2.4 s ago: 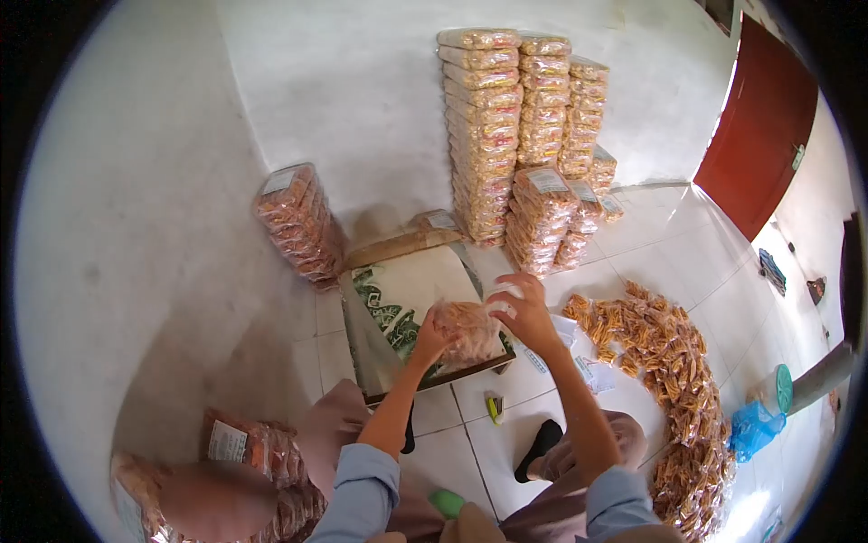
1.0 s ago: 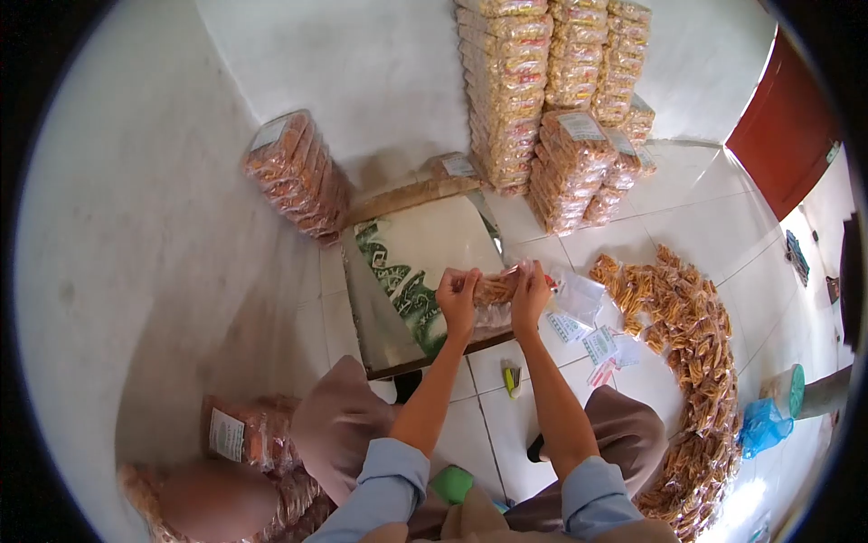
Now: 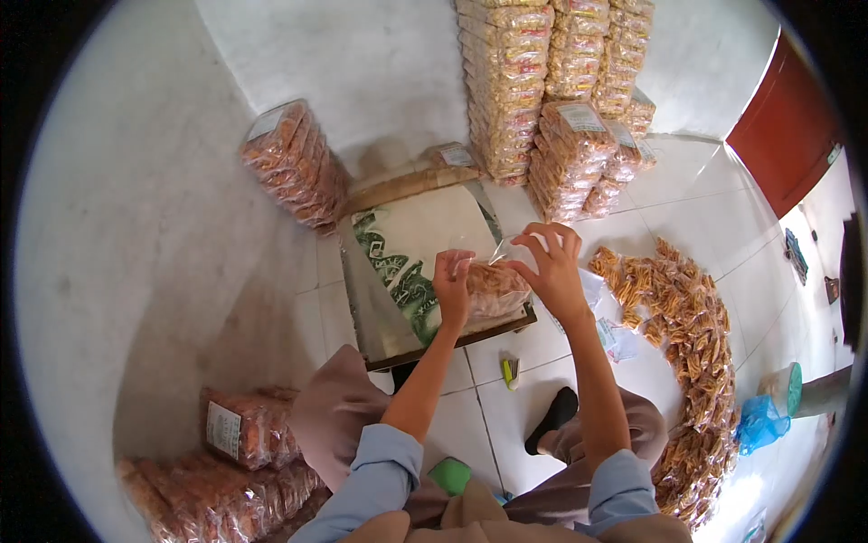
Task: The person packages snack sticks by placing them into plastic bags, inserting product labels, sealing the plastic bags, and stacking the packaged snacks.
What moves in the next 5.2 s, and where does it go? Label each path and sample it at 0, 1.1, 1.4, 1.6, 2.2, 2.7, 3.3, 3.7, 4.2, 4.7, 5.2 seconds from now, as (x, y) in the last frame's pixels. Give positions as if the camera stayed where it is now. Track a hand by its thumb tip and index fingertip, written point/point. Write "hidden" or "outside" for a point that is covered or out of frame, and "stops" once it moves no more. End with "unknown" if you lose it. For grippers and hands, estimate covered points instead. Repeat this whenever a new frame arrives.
labeled clear bag of snack sticks: (495, 289) (493, 282) (506, 283) (506, 281) (492, 279) (485, 288) (496, 289) (500, 282) (507, 281) (511, 278) (498, 285)
left hand: (464, 257)/(464, 256) (499, 303)/(456, 243) (499, 307)/(461, 243) (501, 305)/(459, 242) (502, 308)/(461, 243) (481, 309)/(448, 273) (487, 300)/(495, 278) (494, 291)/(493, 277) (498, 286)/(495, 274) (498, 287)/(494, 274) (492, 267)/(486, 245)
right hand: (515, 267)/(521, 239) (511, 229)/(509, 224) (572, 200)/(562, 190) (573, 291)/(569, 277) (507, 307)/(506, 280) (506, 309)/(492, 288) (509, 310)/(497, 289) (505, 301)/(514, 268) (504, 274)/(511, 258) (514, 289)/(523, 254) (521, 292)/(528, 278)

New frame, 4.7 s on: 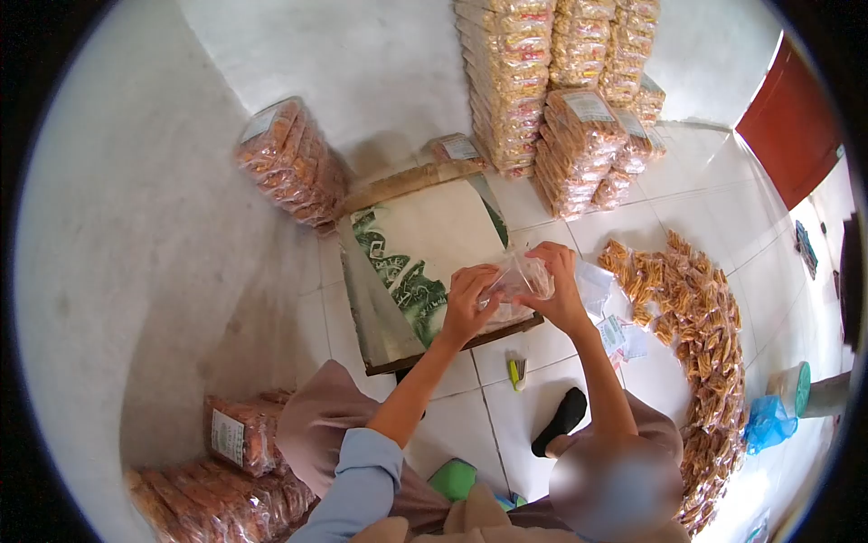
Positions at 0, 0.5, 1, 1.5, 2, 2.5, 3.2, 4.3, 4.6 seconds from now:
labeled clear bag of snack sticks: (514, 285) (500, 292) (502, 291) (498, 294) (507, 292) (518, 288) (511, 294) (509, 286) (506, 275)
left hand: (501, 294)/(497, 280) (494, 273)/(487, 250) (504, 259)/(498, 241) (494, 305)/(476, 266) (504, 304)/(500, 277) (503, 305)/(505, 287) (509, 307)/(504, 276) (504, 263)/(499, 260) (501, 250)/(493, 250)
right hand: (517, 297)/(527, 260) (525, 299)/(532, 283) (523, 294)/(523, 272) (511, 316)/(504, 288) (513, 312)/(518, 277) (512, 309)/(536, 266) (521, 297)/(531, 284) (519, 264)/(525, 256) (519, 248)/(522, 244)

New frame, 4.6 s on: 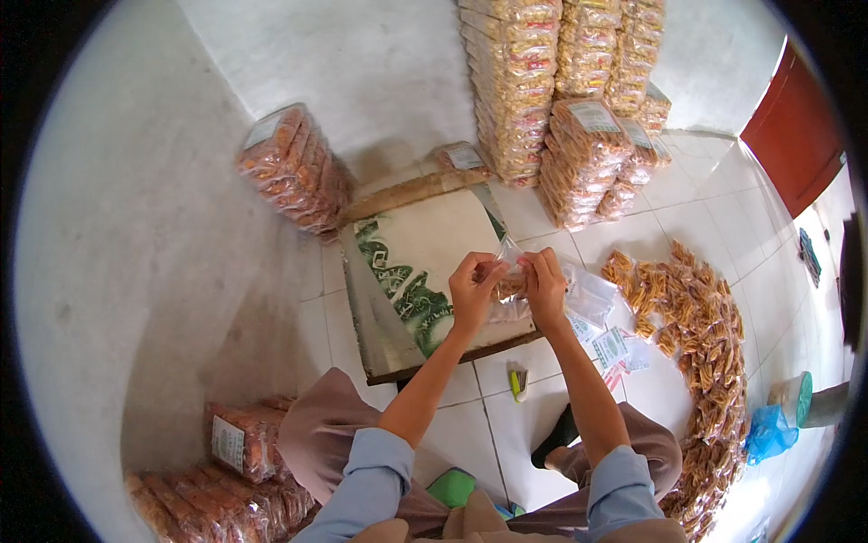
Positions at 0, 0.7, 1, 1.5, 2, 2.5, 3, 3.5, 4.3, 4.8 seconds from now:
labeled clear bag of snack sticks: (509, 291) (502, 291) (503, 290) (500, 287) (504, 298) (502, 287) (498, 284) (494, 288) (483, 294) (480, 299)
left hand: (504, 265)/(495, 264) (486, 263)/(483, 264) (502, 261)/(492, 261) (497, 254)/(488, 257) (494, 258)/(483, 259) (489, 254)/(482, 255) (489, 257)/(478, 262) (482, 250)/(470, 255) (476, 251)/(474, 264) (483, 279)/(481, 255)
right hand: (522, 263)/(525, 260) (524, 266)/(524, 266) (523, 267)/(526, 267) (518, 268)/(521, 264) (520, 275)/(534, 257) (517, 271)/(521, 268) (520, 266)/(519, 262) (515, 265)/(513, 258) (492, 283)/(500, 269) (495, 284)/(498, 276)

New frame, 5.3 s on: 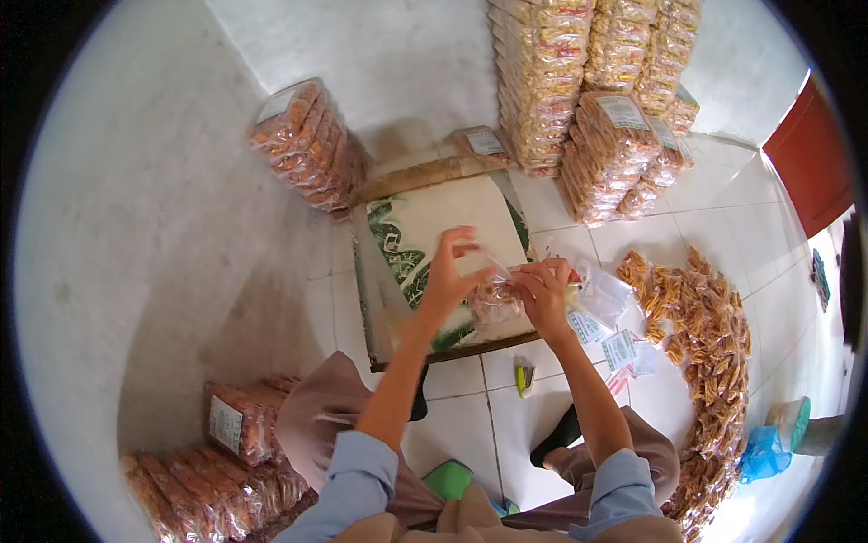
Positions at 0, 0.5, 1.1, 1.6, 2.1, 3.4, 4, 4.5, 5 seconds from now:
labeled clear bag of snack sticks: (495, 297) (504, 295) (514, 287) (511, 287) (502, 243) (500, 276) stops
left hand: (496, 263)/(488, 247) (491, 279)/(500, 266) (512, 285)/(513, 273) (505, 275)/(503, 265) (496, 237)/(493, 230) (501, 322)/(501, 321) stops
right hand: (514, 287)/(513, 278) (519, 290)/(515, 280) (527, 273)/(533, 260) (524, 274)/(527, 266) (516, 238)/(518, 230) (518, 325)/(535, 314) (508, 320)/(532, 314) (552, 340)/(560, 343) (518, 374)/(537, 364)

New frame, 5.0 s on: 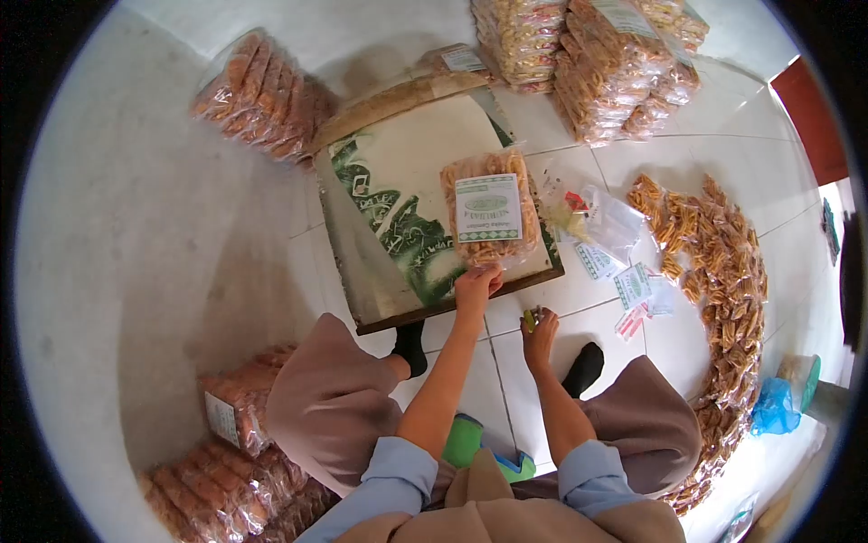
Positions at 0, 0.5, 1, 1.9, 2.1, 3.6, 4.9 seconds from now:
labeled clear bag of snack sticks: (488, 209) (493, 205) (496, 205) (488, 205) (486, 206) (500, 217) (704, 58)
yellow-green stapler: (530, 319) (517, 317) (505, 294) (502, 296) (522, 318) (522, 343) (522, 343)
left hand: (497, 265)/(497, 268) (496, 261)/(495, 265) (499, 269)/(494, 274) (498, 260)/(499, 262) (490, 265)/(487, 263) (472, 209)/(453, 210) (721, 72)/(683, 24)
right hand: (522, 319)/(543, 306) (527, 284)/(514, 287) (512, 261)/(502, 273) (504, 259)/(501, 269) (515, 288)/(515, 295) (512, 171)/(531, 148) (742, 95)/(738, 92)

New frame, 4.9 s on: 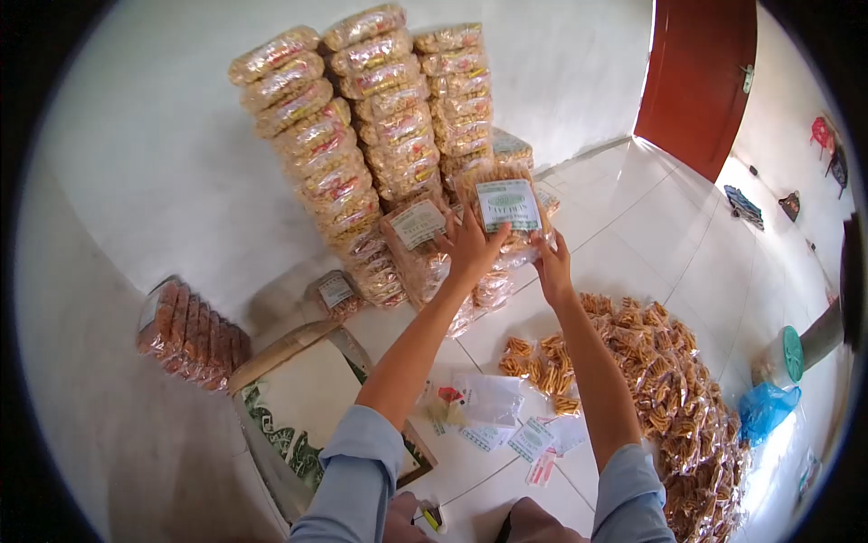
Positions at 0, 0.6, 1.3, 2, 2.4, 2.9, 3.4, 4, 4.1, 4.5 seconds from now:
labeled clear bag of snack sticks: (506, 210) (480, 203) (487, 198) stops
empty clear plastic bag: hidden hidden hidden hidden hidden (496, 398) (496, 401) (555, 392) (565, 398) (427, 523)
left hand: (508, 228)/(461, 202) (487, 215)/(470, 194) (445, 226)/(404, 211) (448, 257)/(405, 233) (490, 374)/(485, 366) (491, 416)/(491, 401) (505, 426)/(518, 405) (510, 420)/(511, 393) (516, 391)/(506, 365) (348, 414)/(389, 370)
right hand: (538, 233)/(543, 225) (502, 216)/(521, 206) (498, 213)/(510, 196) (516, 245)/(521, 236) (542, 373)/(539, 370) (525, 413)/(524, 412) (519, 413)/(522, 412) (579, 389)/(579, 387) (587, 383)/(585, 381) (477, 507)/(470, 504)

